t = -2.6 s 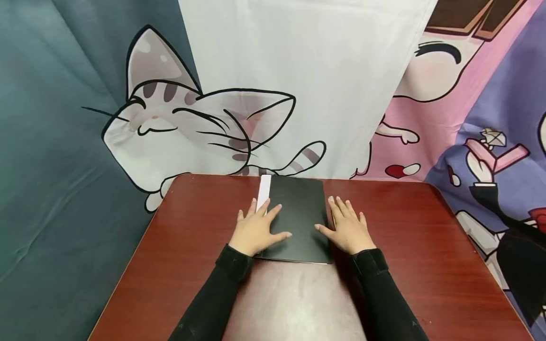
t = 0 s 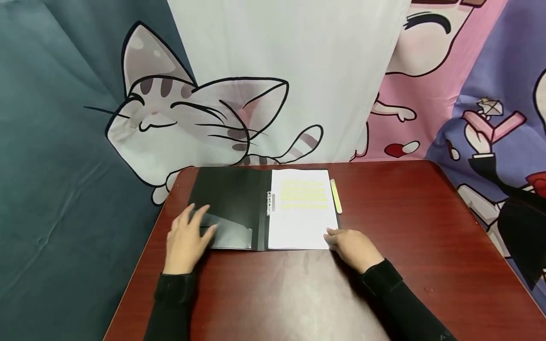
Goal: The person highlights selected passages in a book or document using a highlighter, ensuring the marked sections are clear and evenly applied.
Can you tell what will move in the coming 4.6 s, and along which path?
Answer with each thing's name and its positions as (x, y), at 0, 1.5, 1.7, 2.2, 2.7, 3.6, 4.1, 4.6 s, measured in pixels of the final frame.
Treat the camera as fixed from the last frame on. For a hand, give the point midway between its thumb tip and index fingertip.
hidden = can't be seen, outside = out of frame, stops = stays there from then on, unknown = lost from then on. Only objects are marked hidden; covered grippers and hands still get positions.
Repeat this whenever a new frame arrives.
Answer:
yellow highlighter: (336, 196) (338, 192) (338, 193) (341, 192) (343, 193) (308, 202) (315, 201) (358, 185)
clear highlighter cap: (333, 183) (334, 183) (335, 183) (336, 182) (327, 192) (291, 206) (293, 207) hidden
left hand: (209, 217) (286, 231) (283, 231) (280, 230) (280, 208) (287, 212) (288, 209) (272, 220)
right hand: (318, 240) (333, 204) (333, 203) (337, 201) (326, 194) (294, 202) (297, 201) (344, 181)

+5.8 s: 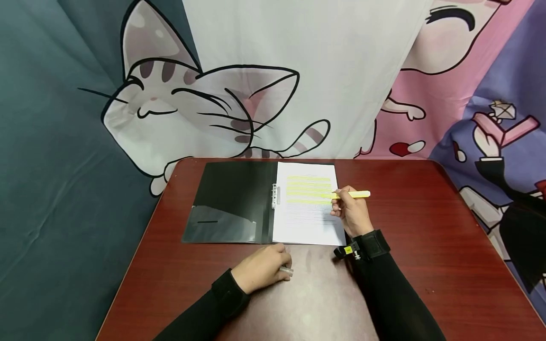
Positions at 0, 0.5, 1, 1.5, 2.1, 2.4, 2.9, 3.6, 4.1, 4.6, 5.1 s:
yellow highlighter: (352, 195) (346, 196) (345, 196) (332, 197) (308, 195) stops
left hand: (282, 275) (282, 273) (280, 223) (284, 224) stops
right hand: (330, 192) (324, 192) (324, 193) (311, 197) (293, 198) stops

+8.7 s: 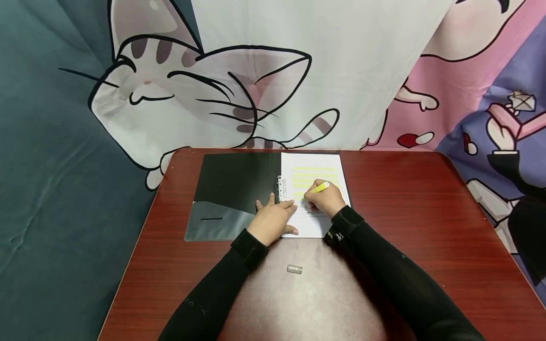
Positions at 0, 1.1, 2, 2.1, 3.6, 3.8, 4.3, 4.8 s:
right hand: (302, 196) (304, 195) (305, 195) (305, 195) (309, 194) stops

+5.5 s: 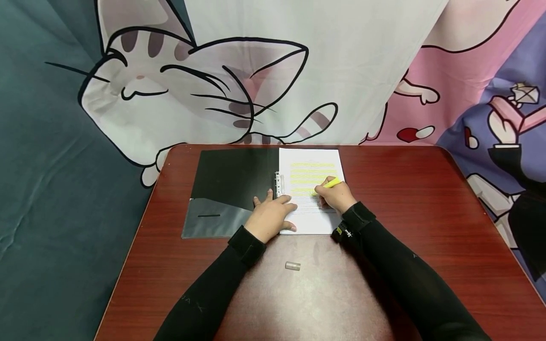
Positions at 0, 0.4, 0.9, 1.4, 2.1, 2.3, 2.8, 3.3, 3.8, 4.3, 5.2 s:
yellow highlighter: (328, 185) (330, 185) (331, 185) (332, 184) (335, 184) (336, 185) (337, 185) (339, 185) (341, 185) (343, 185) (347, 185)
right hand: (312, 191) (313, 191) (315, 191) (316, 191) (318, 191) (319, 191) (321, 191) (323, 191) (323, 191) (326, 191) (330, 192)

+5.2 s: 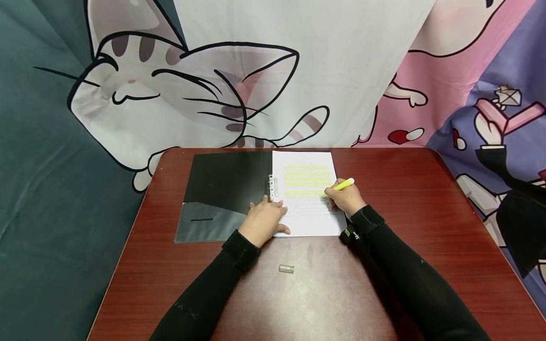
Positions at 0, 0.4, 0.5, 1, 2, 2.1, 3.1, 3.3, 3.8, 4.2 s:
yellow highlighter: (340, 187) (341, 186) (341, 186) (343, 187) (346, 187) (346, 187) (350, 187) (350, 187) (350, 188) (365, 177)
right hand: (323, 194) (324, 193) (324, 193) (326, 194) (329, 194) (330, 194) (333, 193) (333, 193) (333, 193) (340, 179)

